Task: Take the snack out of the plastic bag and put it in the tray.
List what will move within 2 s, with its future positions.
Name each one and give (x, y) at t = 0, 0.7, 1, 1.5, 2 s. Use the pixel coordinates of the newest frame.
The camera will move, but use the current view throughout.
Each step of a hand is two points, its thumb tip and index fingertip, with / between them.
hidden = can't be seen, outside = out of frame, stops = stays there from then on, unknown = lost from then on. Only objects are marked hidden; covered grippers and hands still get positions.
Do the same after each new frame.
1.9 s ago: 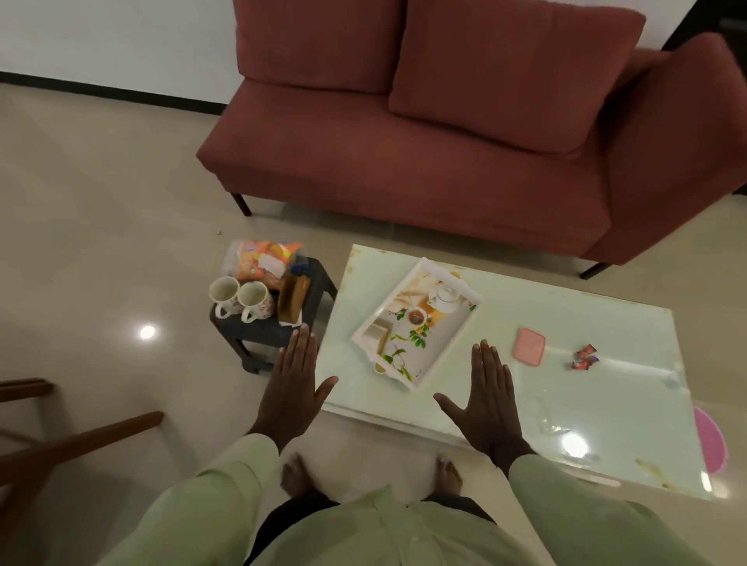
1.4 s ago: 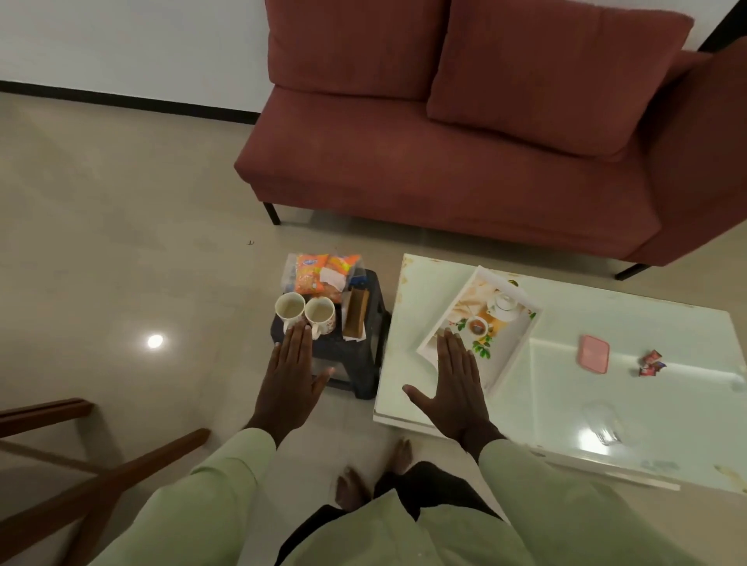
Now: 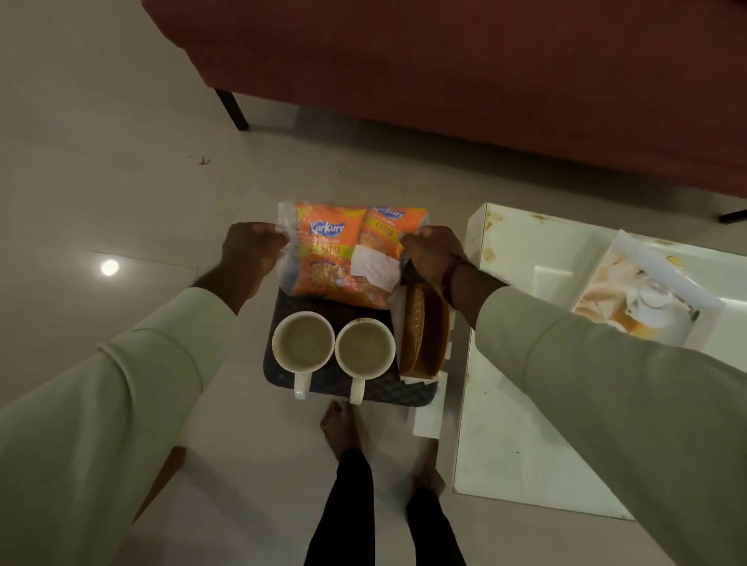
right hand: (400, 231)/(402, 242) outside unknown

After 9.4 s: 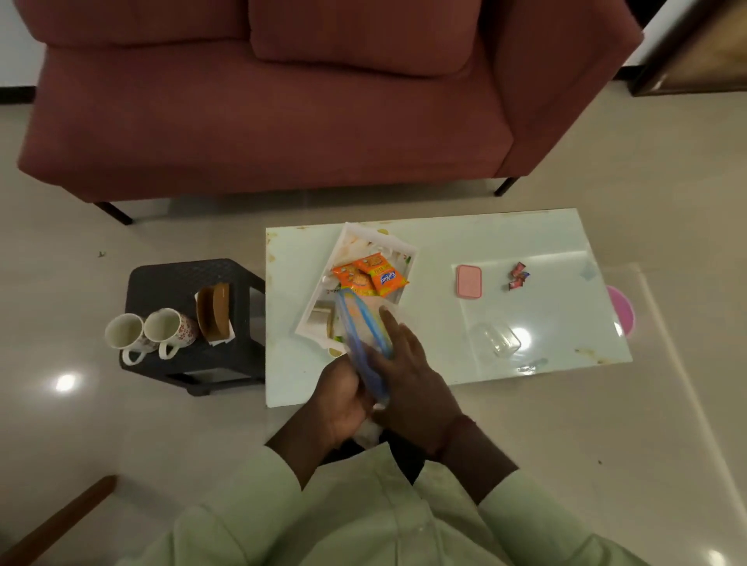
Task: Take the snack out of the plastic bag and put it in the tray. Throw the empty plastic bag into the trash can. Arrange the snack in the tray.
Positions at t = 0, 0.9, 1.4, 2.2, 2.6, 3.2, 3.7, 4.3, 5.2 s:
clear zip bag with blue seal: (364, 350) (660, 413) outside outside outside (628, 301) (609, 307) stops
left hand: (365, 352)/(384, 345) (713, 450)/(709, 395) outside outside outside (667, 301)/(654, 296) (656, 304)/(647, 294) (662, 316)/(659, 287) (687, 352)/(659, 320)
right hand: (362, 405)/(355, 334) (667, 399)/(646, 392) outside outside outside (637, 303)/(635, 299) (625, 318)/(625, 306) (695, 318)/(710, 294) outside

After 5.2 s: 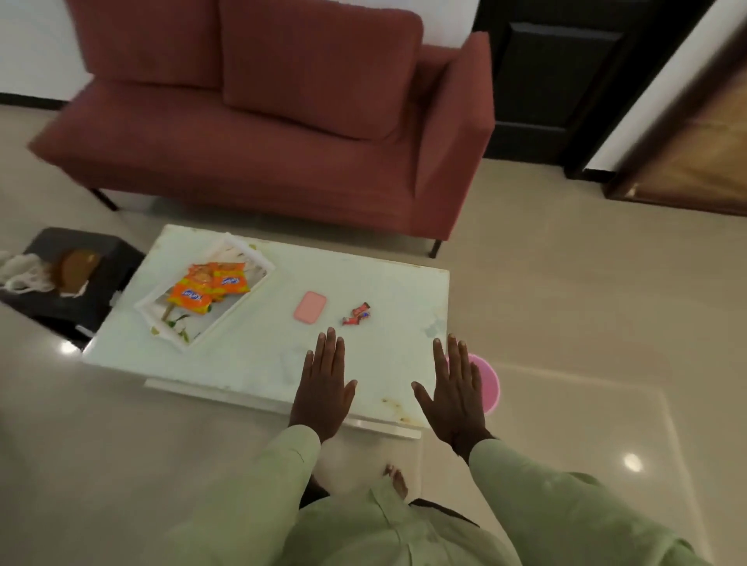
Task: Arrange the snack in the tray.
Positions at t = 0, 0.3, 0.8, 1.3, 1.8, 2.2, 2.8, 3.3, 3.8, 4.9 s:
orange Kurkure snack packet: (230, 278) (230, 278) (230, 278) (230, 278) (230, 278) (228, 276) (243, 261) (235, 248) (222, 244) (217, 239)
orange Kurkure snack packet: (191, 294) (191, 294) (191, 294) (191, 294) (191, 294) (191, 294) (191, 294) (191, 294) (191, 294) (244, 258)
left hand: (352, 382)/(336, 344) (262, 373)/(238, 336) (124, 355)/(107, 318) (119, 292)/(109, 262) (153, 260)/(163, 264) (193, 252)/(200, 254) (216, 250)/(222, 252) (211, 261)/(207, 262) (193, 250)/(194, 253) (239, 281)/(237, 282)
right hand: (418, 382)/(441, 341) (330, 367)/(348, 321) (173, 361)/(198, 318) (162, 298)/(189, 266) (169, 263)/(198, 266) (215, 270)/(210, 280) (239, 258)/(236, 259) (237, 231)/(239, 231) (228, 235)/(240, 229) (249, 247)/(251, 247)

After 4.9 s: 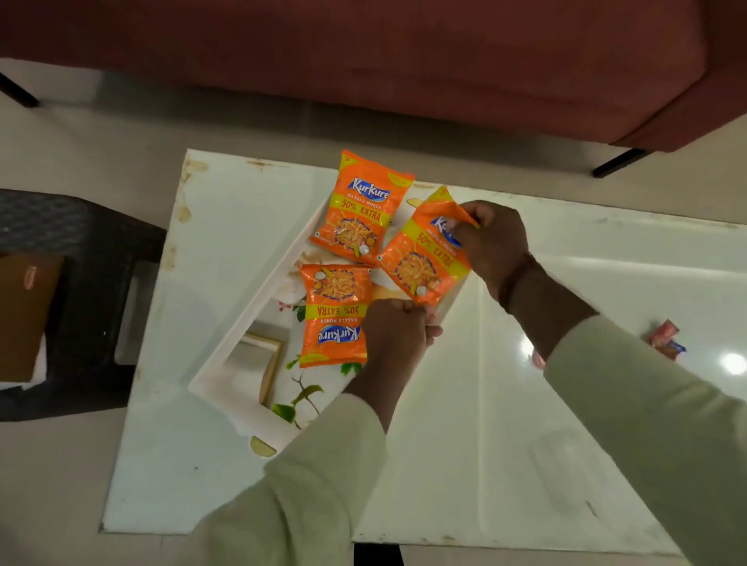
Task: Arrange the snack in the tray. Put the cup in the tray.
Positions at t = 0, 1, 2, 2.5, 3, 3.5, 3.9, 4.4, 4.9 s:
orange Kurkure snack packet: (335, 313) (347, 320) (370, 261) stops
left hand: (426, 304)/(431, 313) (317, 271)/(320, 270) (355, 338)/(358, 326) (312, 372)/(284, 302) outside/(179, 502) unknown
right hand: (448, 221)/(445, 219) (339, 343)/(339, 344) (386, 229)/(413, 198) (391, 363)/(457, 294) outside/(710, 554) unknown

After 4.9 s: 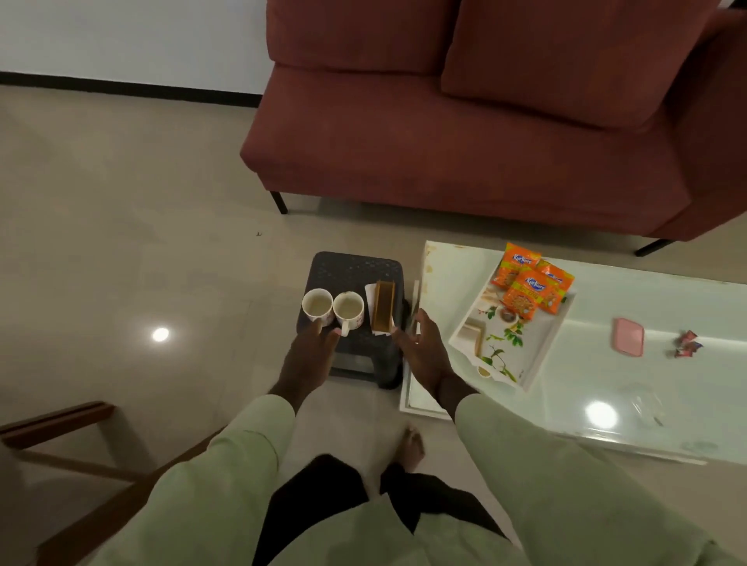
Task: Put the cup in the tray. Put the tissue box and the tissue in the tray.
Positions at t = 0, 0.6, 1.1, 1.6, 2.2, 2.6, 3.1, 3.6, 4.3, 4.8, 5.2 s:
white mug with red pattern: (317, 306) (317, 306) (318, 303) (313, 299) (403, 286) (492, 296) (503, 300) stops
white mug with red pattern: (348, 308) (348, 308) (352, 306) (350, 302) (447, 307) (536, 313) (540, 319) (535, 321) stops
left hand: (335, 331)/(329, 329) (311, 319)/(313, 320) (316, 317)/(320, 325) (313, 315)/(318, 322) (402, 310)/(404, 313) (484, 316)/(491, 320) (496, 316)/(501, 322) (493, 319)/(496, 325) (463, 307)/(465, 296) (368, 278)/(398, 272) (378, 282)/(394, 282)
right hand: (390, 326)/(415, 312) (354, 308)/(349, 326) (339, 317)/(334, 323) (345, 318)/(336, 328) (439, 325)/(429, 341) (527, 330)/(515, 340) (532, 336)/(526, 343) (526, 338)/(519, 344) (494, 324)/(520, 321) (374, 315)/(413, 307) (369, 314)/(393, 316)

